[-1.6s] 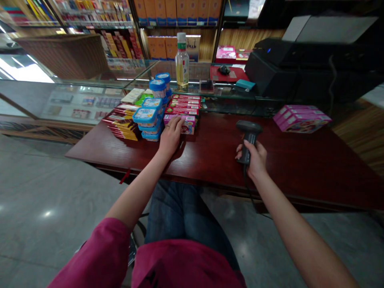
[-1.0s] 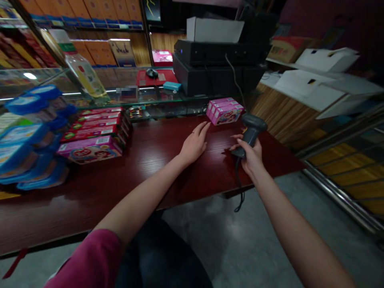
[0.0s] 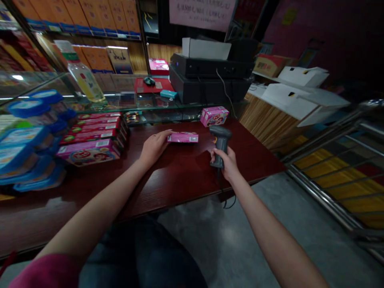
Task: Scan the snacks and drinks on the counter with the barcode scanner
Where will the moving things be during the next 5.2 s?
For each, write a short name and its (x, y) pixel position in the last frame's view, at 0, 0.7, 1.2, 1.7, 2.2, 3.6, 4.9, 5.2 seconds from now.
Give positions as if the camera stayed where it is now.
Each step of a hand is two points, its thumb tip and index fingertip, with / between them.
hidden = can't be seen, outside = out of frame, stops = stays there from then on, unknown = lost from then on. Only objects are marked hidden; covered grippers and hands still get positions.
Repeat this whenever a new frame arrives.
black handheld barcode scanner: (220, 142) (183, 149) (190, 149) (139, 158) (169, 149) (242, 133) (202, 139) (206, 139)
pink snack box: (183, 138) (159, 134) (144, 158) (99, 168) (82, 166) (81, 159) stops
pink snack box: (216, 117) (216, 117) (216, 117) (216, 117) (216, 117) (216, 120) (177, 127) (171, 135)
left hand: (169, 142)/(172, 134) (144, 142)/(150, 131) (130, 157)/(136, 147) (101, 173)/(108, 156) (90, 169)/(96, 156) (205, 128)/(208, 120) (163, 133)/(168, 124) (154, 133)/(159, 126)
right hand: (212, 149)/(215, 147) (174, 157)/(181, 154) (180, 155)/(190, 155) (127, 169)/(140, 162) (161, 157)/(168, 154) (239, 136)/(235, 135) (199, 145)/(200, 144) (204, 144)/(204, 145)

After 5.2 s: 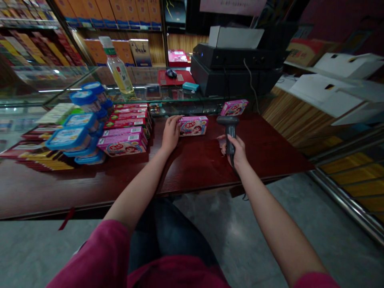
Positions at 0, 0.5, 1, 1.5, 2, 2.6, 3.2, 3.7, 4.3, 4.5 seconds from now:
black handheld barcode scanner: (230, 130) (223, 133) (169, 139) (228, 128) (272, 118) (272, 122) (217, 138) (211, 144) (196, 147) (181, 143)
pink snack box: (193, 126) (192, 140) (126, 156) (119, 153) stops
pink snack box: (234, 108) (234, 108) (234, 108) (234, 108) (234, 108) (238, 111) (186, 129) (185, 129) (165, 170) (140, 170)
left hand: (177, 123)/(182, 117) (185, 142)/(190, 131) (119, 162)/(122, 150) (131, 162)/(132, 144) (219, 125)/(224, 111) (224, 117)/(227, 105) (170, 135)/(174, 128) (173, 136)/(174, 128) (151, 176)/(155, 162) (123, 177)/(126, 162)
right hand: (228, 135)/(227, 137) (219, 137)/(220, 138) (166, 146)/(171, 145) (223, 131)/(225, 132) (261, 121)/(266, 119) (263, 123)/(268, 122) (214, 150)/(215, 145) (207, 154)/(209, 149) (191, 155)/(196, 150) (177, 153)/(183, 149)

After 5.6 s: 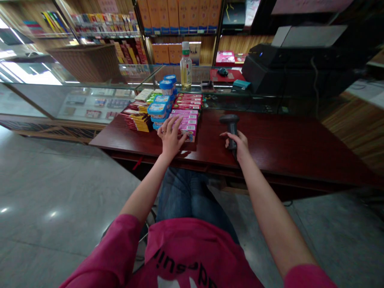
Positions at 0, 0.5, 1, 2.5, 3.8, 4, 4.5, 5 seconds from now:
black handheld barcode scanner: (231, 127) (238, 127) (275, 128) (329, 125) (326, 125) (304, 123) (227, 127) (234, 127)
pink snack box: (187, 122) (187, 122) (187, 122) (187, 122) (187, 122) (187, 122) (187, 125) (194, 131)
pink snack box: (183, 132) (196, 139) (236, 122) (270, 123) (289, 107) stops
left hand: (187, 132)/(181, 119) (183, 143)/(187, 134) (224, 124)/(227, 120) (259, 122)/(262, 115) (269, 121)/(276, 104) (252, 132)/(266, 121) (188, 132)/(189, 118) (181, 135)/(185, 127)
right hand: (227, 134)/(229, 133) (234, 133)/(235, 131) (269, 135)/(270, 134) (318, 122)/(325, 127) (318, 124)/(320, 128) (299, 126)/(296, 127) (225, 133)/(224, 132) (231, 132)/(232, 132)

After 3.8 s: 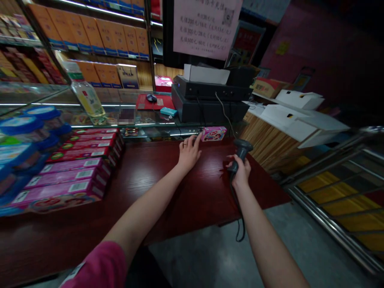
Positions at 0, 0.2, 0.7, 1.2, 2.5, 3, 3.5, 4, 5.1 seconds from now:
black handheld barcode scanner: (241, 154) (223, 157) (133, 190) (146, 186) (184, 168) (202, 163) (248, 159) (246, 156) (223, 162)
pink snack box: (55, 196) (55, 196) (65, 199) (83, 204) (161, 150) (162, 155) (211, 149) (219, 137) (217, 136)
left hand: (200, 151)/(201, 134) (183, 171)/(193, 157) (76, 205)/(72, 181) (53, 221)/(66, 199) (145, 155)/(152, 147) (146, 157)/(150, 148) (197, 156)/(203, 144) (208, 143)/(215, 134) (144, 185)/(154, 165)
right hand: (235, 155)/(238, 156) (220, 162)/(219, 160) (127, 205)/(134, 196) (140, 197)/(148, 190) (176, 180)/(183, 175) (194, 170)/(200, 167) (240, 158)/(246, 161) (239, 157)/(243, 160) (213, 171)/(218, 164)

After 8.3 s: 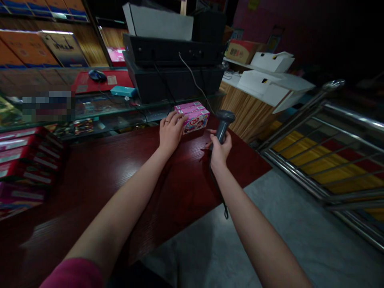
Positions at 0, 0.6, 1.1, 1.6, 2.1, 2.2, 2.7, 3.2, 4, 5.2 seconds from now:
black handheld barcode scanner: (223, 126) (198, 135) (86, 168) (109, 163) (137, 148) (143, 144) (130, 147) (152, 139) (246, 133) (244, 133)
pink snack box: (18, 198) (18, 198) (18, 198) (60, 185) (111, 157) (109, 145) (105, 138) (100, 145) (182, 146) (202, 125)
left hand: (185, 126)/(188, 118) (146, 163)/(152, 145) outside outside/(17, 201) (81, 169)/(93, 156) (86, 156)/(98, 145) (87, 147)/(96, 134) (91, 151)/(94, 143) (170, 156)/(174, 141) (191, 128)/(191, 117)
right hand: (211, 134)/(220, 131) (191, 149)/(198, 140) (82, 188)/(93, 178) (102, 177)/(113, 168) (131, 161)/(139, 151) (136, 157)/(145, 150) (127, 164)/(135, 157) (143, 155)/(153, 149) (233, 140)/(239, 139) (231, 140)/(237, 140)

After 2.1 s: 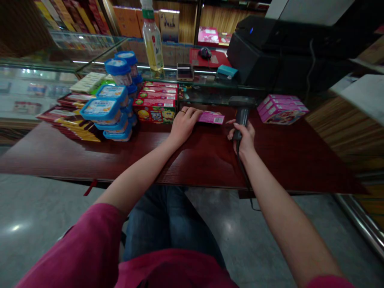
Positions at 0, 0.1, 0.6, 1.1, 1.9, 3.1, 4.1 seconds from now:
black handheld barcode scanner: (241, 116) (247, 115) (237, 114) (258, 113) (358, 142) (352, 142) (210, 113)
pink snack box: (210, 118) (210, 109) (211, 103) (214, 106) (275, 129) (307, 117) (294, 118)
left hand: (196, 118)/(202, 112) (198, 111)/(205, 106) (199, 105)/(206, 98) (204, 108)/(208, 103) (251, 135)/(261, 124) (280, 118)/(286, 107) (152, 119)/(151, 95)
right hand: (234, 124)/(238, 120) (238, 123)/(242, 121) (231, 125)/(234, 123) (245, 123)/(251, 122) (332, 144)/(340, 146) (329, 144)/(335, 146) (203, 128)/(210, 120)

